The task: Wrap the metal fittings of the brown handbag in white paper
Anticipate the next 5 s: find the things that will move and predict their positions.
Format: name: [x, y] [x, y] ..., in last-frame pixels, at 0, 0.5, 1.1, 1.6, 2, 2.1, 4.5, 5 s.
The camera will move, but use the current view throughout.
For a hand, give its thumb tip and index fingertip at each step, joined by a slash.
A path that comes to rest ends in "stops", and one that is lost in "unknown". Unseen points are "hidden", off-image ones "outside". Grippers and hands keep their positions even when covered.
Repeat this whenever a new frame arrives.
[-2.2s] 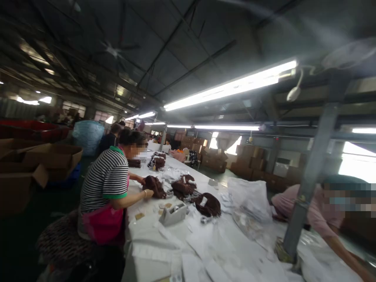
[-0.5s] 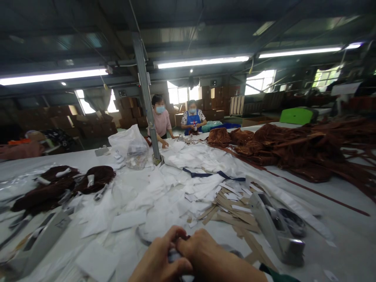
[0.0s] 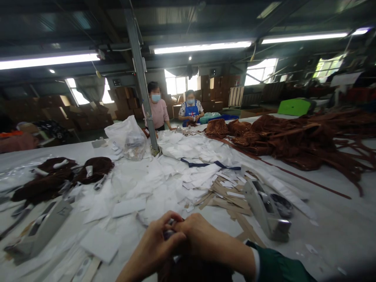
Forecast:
brown handbag with wrapped straps: [188, 268] [188, 272] [185, 265] [192, 262] [197, 271] [197, 267] [200, 264] [200, 263]
left hand: [181, 230]/[176, 222] [181, 231]/[178, 225] [175, 213]/[177, 211] [195, 214]/[193, 217] [173, 213]/[176, 216] [177, 215]/[180, 218] unknown
right hand: [175, 247]/[175, 241] [175, 252]/[175, 243] [185, 234]/[184, 217] outside unknown

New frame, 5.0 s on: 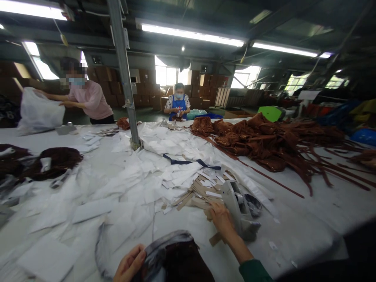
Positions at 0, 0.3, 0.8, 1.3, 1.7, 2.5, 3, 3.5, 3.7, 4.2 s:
brown handbag with wrapped straps: [170, 277] [170, 277] [170, 277] outside [173, 277] [174, 280] outside outside outside outside
cardboard strip with white backing: hidden [212, 208] [206, 209] [170, 269] outside outside outside [149, 255] [160, 255] [165, 243]
right hand: [212, 209]/[209, 204] [213, 210]/[211, 207] [209, 218]/[207, 221] [179, 272]/outside outside [157, 277]/[150, 270] [166, 278]/[167, 269] [170, 275]/[168, 271] [166, 255]/[164, 262] [172, 264]/[168, 251]

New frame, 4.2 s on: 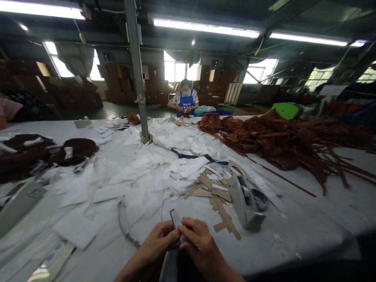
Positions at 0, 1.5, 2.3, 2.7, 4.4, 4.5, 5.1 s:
brown handbag with wrapped straps: [182, 265] [198, 268] [178, 271] [180, 269] hidden hidden hidden
cardboard strip with white backing: [176, 219] [187, 232] [179, 230] [178, 227] hidden hidden hidden
piece of clear tape: hidden hidden hidden hidden hidden [256, 209] [262, 225]
left hand: [183, 230]/[190, 234] [188, 238]/[186, 243] [180, 222]/[180, 228] [178, 223]/[178, 224] unknown
right hand: [182, 236]/[178, 227] [193, 232]/[192, 203] [184, 238]/[178, 228] [187, 238]/[180, 229] [257, 205]/[259, 213] [256, 206]/[258, 213] [265, 224]/[262, 228]

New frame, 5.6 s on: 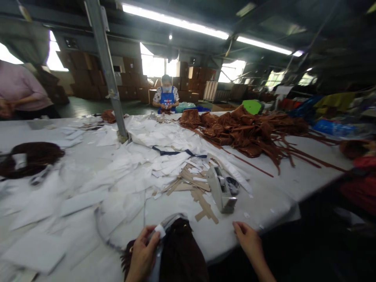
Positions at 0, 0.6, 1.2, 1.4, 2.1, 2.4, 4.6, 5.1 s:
brown handbag with wrapped straps: [173, 252] [162, 266] [162, 263] [162, 262] [163, 260] [163, 265] [154, 211] [166, 213]
piece of clear tape: [233, 223] [163, 239] [161, 237] [160, 233] hidden hidden hidden hidden
left hand: [161, 231]/[159, 230] [161, 236]/[160, 233] [158, 233]/[160, 234] [159, 226]/[160, 232] [156, 220]/[155, 228] [156, 220]/[157, 227] [142, 226]/[150, 205] [152, 227]/[152, 203]
right hand: [231, 223]/[230, 228] [164, 239]/[165, 249] [161, 235]/[165, 249] [159, 233]/[161, 245] [162, 229]/[166, 237] [164, 227]/[164, 219] unknown

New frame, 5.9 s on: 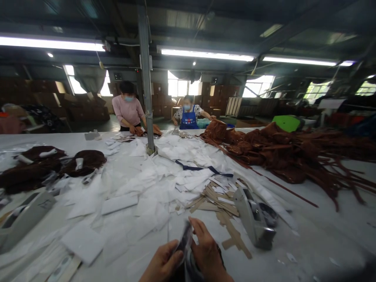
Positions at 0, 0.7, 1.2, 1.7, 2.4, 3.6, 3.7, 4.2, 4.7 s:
brown handbag with wrapped straps: [188, 265] [188, 275] [179, 276] [178, 275] [185, 275] [186, 281] outside outside [194, 279]
left hand: [184, 250]/[184, 259] [185, 248]/[180, 260] [178, 237]/[172, 249] [166, 232]/[169, 238] [176, 245]/[177, 227] [176, 251]/[182, 249] [178, 254]/[184, 253] [180, 249]/[182, 247] [173, 240]/[172, 249]
right hand: [192, 234]/[189, 216] [186, 233]/[180, 236] [181, 242]/[172, 236] [180, 232]/[177, 239] unknown

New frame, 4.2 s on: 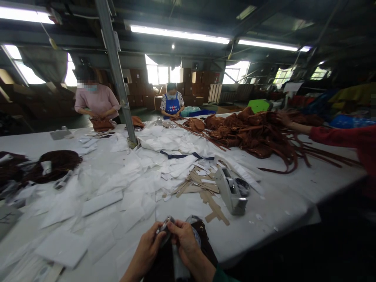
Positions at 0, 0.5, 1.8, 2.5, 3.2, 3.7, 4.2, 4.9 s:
brown handbag with wrapped straps: [175, 257] [180, 252] [175, 249] [170, 257] [165, 259] [164, 258] [163, 259] [163, 269]
cardboard strip with white backing: hidden [212, 204] [208, 201] [161, 229] [155, 220] [153, 220] [167, 234] [165, 230]
left hand: [165, 230]/[168, 228] [158, 224]/[159, 232] [150, 217]/[156, 223] [155, 223]/[155, 221] [158, 227]/[163, 230] [155, 229]/[160, 223] [158, 228]/[162, 226] [166, 241]/[164, 240]
right hand: [167, 220]/[165, 228] [216, 210]/[215, 209] [208, 203]/[207, 204] [159, 224]/[159, 231] [160, 225]/[163, 235] [158, 226]/[161, 236] [166, 242]/[163, 233] [168, 228]/[167, 223]

